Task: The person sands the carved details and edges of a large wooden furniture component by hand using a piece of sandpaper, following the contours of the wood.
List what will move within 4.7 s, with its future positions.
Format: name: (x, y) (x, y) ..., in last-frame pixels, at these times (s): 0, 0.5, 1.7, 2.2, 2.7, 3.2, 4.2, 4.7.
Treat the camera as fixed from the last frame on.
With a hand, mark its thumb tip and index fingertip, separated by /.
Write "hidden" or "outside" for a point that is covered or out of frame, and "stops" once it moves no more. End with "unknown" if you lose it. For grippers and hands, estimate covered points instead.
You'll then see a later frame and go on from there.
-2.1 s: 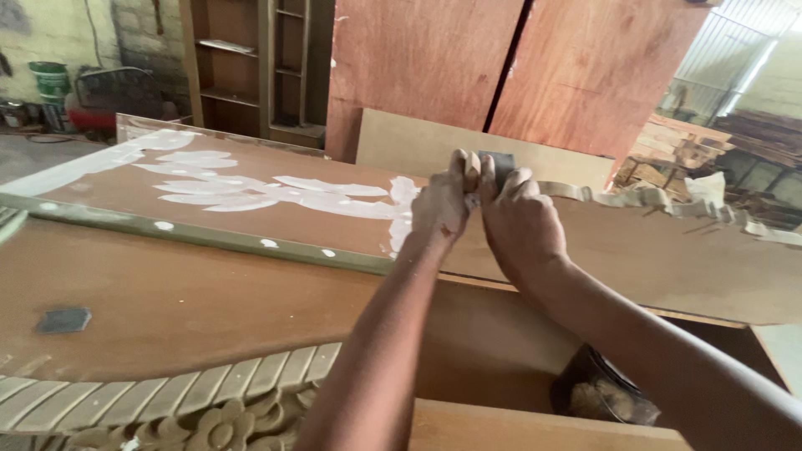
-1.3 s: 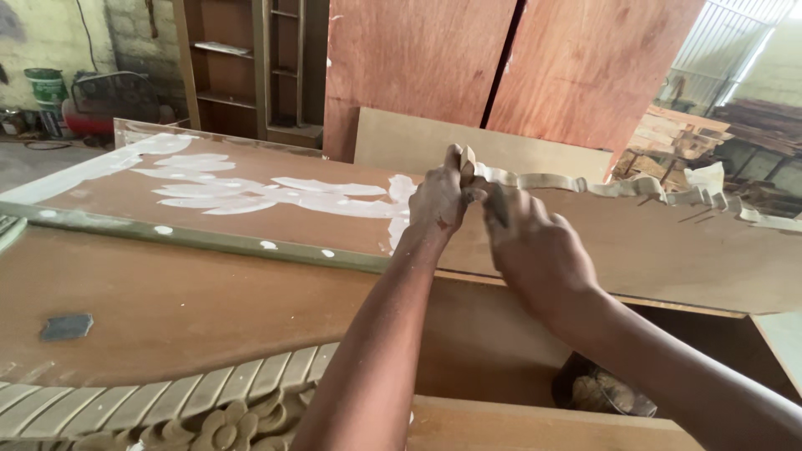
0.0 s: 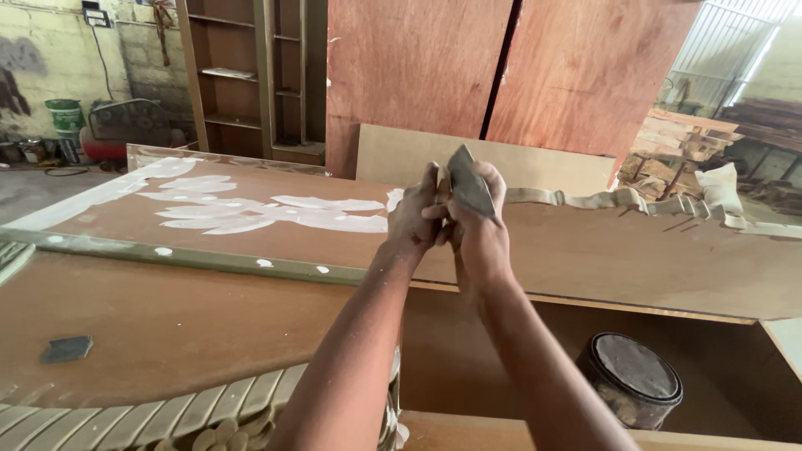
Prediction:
folded dark grey sandpaper: (470, 183) (466, 190) (506, 159) (449, 164) (462, 179) (459, 156) (512, 208) (512, 395)
hinged wooden lid with carved floral trim: (627, 257) (617, 256) (607, 252) (601, 253) (603, 250) (606, 251) (616, 294) outside
left hand: (434, 172)/(447, 204) (444, 165)/(451, 177) (458, 198)/(439, 169) (453, 199)/(445, 182) (449, 204)/(435, 165) (449, 197)/(436, 173) (445, 241)/(440, 218) outside/(404, 423)
right hand: (456, 204)/(475, 168) (455, 205)/(473, 164) (500, 189)/(503, 129) (439, 188)/(436, 163) (446, 190)/(444, 141) (454, 168)/(461, 136) (512, 218)/(521, 185) (510, 423)/(507, 394)

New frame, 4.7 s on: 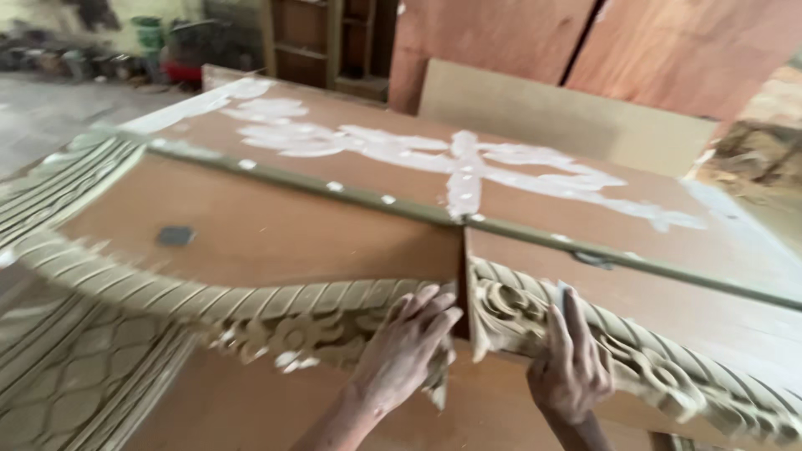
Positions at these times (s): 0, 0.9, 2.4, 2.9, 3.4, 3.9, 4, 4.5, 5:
folded dark grey sandpaper: (560, 301) outside (448, 392) (452, 402) (447, 405) (454, 402) (446, 409) (461, 417) (443, 419)
hinged wooden lid with carved floral trim: (652, 338) (590, 327) stops
left hand: (433, 344)/(454, 313) outside (459, 423)/(456, 418) (457, 428)/(454, 424) (452, 418)/(448, 419) (457, 434)/(449, 430) (454, 429)/(447, 425) (464, 448)/(454, 436) (447, 444)/(438, 426)
right hand: (554, 325)/(556, 299) outside (428, 366)/(420, 350) (425, 363)/(423, 346) (430, 365)/(423, 350) (430, 359)/(423, 348) (430, 360)/(422, 350) (432, 357)/(425, 346) (434, 354)/(428, 343)

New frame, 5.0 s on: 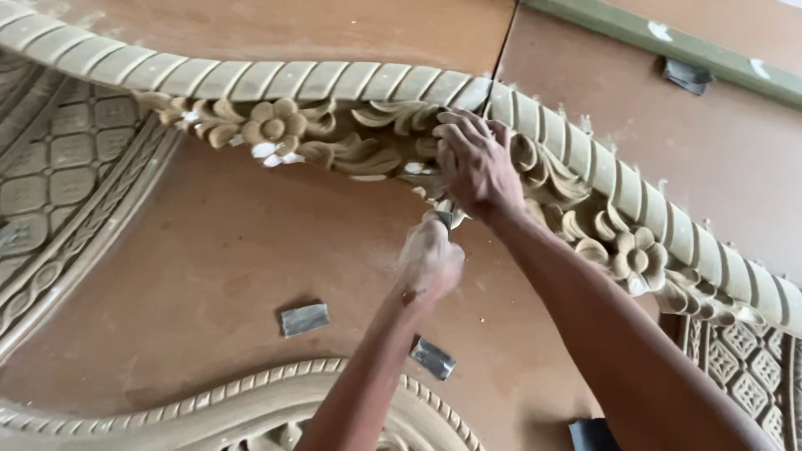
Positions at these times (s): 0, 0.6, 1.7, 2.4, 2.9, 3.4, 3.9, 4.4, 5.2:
folded dark grey sandpaper: (442, 220) (436, 228) (439, 213) (439, 207) (423, 243) (463, 225) (453, 210) (431, 269) (550, 239)
hinged wooden lid with carved floral trim: (276, 44) (276, 44) (276, 44) (276, 44) (276, 44) (276, 44) (276, 44) (276, 44) outside
left hand: (441, 243)/(436, 226) (437, 240)/(444, 236) (455, 231)/(440, 219) (454, 225)/(436, 219) (431, 242)/(411, 228) (464, 223)/(426, 205) (456, 207)/(459, 206) (422, 264)/(440, 263) (378, 117)/(450, 90)
right hand: (443, 147)/(438, 135) (667, 242)/(651, 199) (455, 145)/(474, 99) (458, 147)/(470, 106) (464, 143)/(471, 107) (463, 144)/(471, 110) (464, 137)/(470, 102) (474, 207)/(460, 182) (569, 223)/(559, 190)

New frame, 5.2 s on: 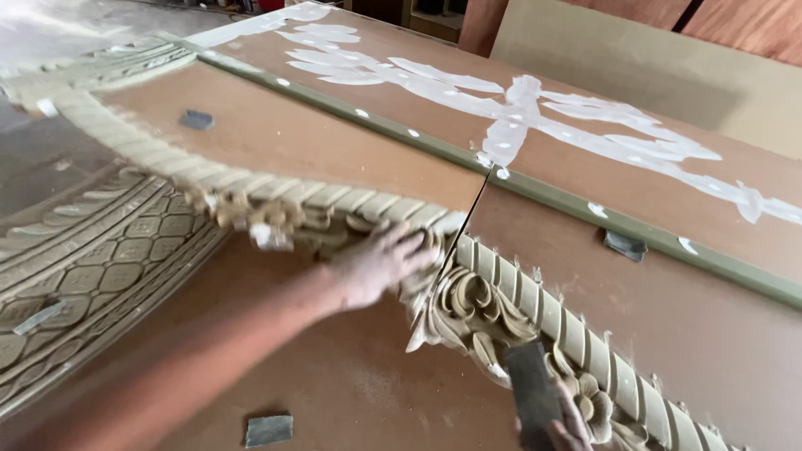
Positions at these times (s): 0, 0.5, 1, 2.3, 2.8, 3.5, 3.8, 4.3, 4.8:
folded dark grey sandpaper: (531, 388) (541, 244) (513, 160) (476, 149) (477, 149) (483, 148) (486, 148) (539, 167) (489, 156)
hinged wooden lid with carved floral trim: (282, 157) (306, 28) outside outside outside (356, 15) outside stops
left hand: (384, 268)/(441, 253) (432, 51)/(455, 49) outside outside (495, 1)/outside (493, 20)/outside outside outside outside
right hand: (546, 374)/(540, 342) (561, 263)/(559, 233) (518, 164)/(530, 140) (465, 153)/(473, 133) (467, 159)/(482, 138) (477, 147)/(473, 139) (473, 155)/(483, 134) (546, 171)/(550, 153) (490, 142)/(487, 141)

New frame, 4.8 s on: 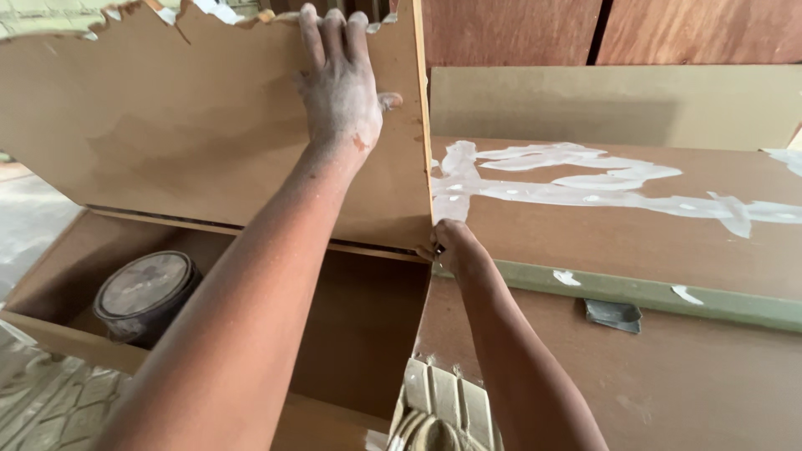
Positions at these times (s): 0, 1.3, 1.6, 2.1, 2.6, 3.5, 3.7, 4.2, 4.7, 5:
folded dark grey sandpaper: (439, 244) (426, 236) (423, 225) (424, 241) (409, 152) (409, 35) (413, 160) (411, 169) (415, 126) (416, 125)
hinged wooden lid with carved floral trim: (219, 125) (208, 122) (202, 122) (207, 126) (196, 130) (190, 136) (191, 134) (190, 132) (199, 131) (188, 123)
left hand: (397, 103)/(356, 19) (396, 106)/(356, 22) (393, 105)/(349, 19) (396, 104)/(355, 16) (370, 111)/(349, 32) (375, 110)/(350, 34) (384, 111)/(349, 36) (381, 111)/(351, 35) (366, 90)/(354, 26) (394, 118)/(351, 33)
right hand: (435, 229)/(432, 228) (415, 240)/(440, 211) (405, 235)/(425, 204) (414, 252)/(430, 217) (397, 181)/(422, 117) (396, 97)/(420, 4) (403, 193)/(419, 117) (398, 206)/(415, 131) (399, 165)/(430, 94) (400, 157)/(422, 94)

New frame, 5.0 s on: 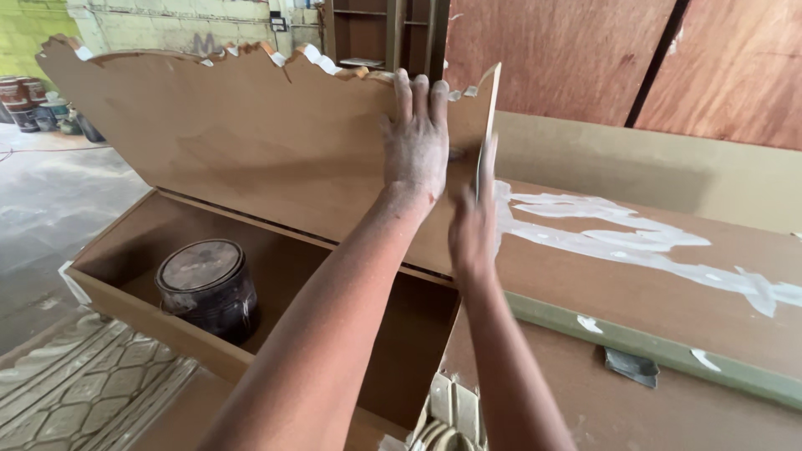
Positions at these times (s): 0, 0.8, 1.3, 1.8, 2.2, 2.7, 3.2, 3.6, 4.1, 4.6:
folded dark grey sandpaper: (481, 169) hidden hidden outside outside outside outside outside outside outside
hinged wooden lid with carved floral trim: (282, 144) (239, 196) (125, 313) (173, 346) stops
left hand: (459, 159)/(435, 86) (394, 243)/(414, 198) outside/(361, 432) outside outside outside outside outside outside outside
right hand: (463, 196)/(491, 143) outside/(478, 425) outside outside outside outside outside outside outside outside

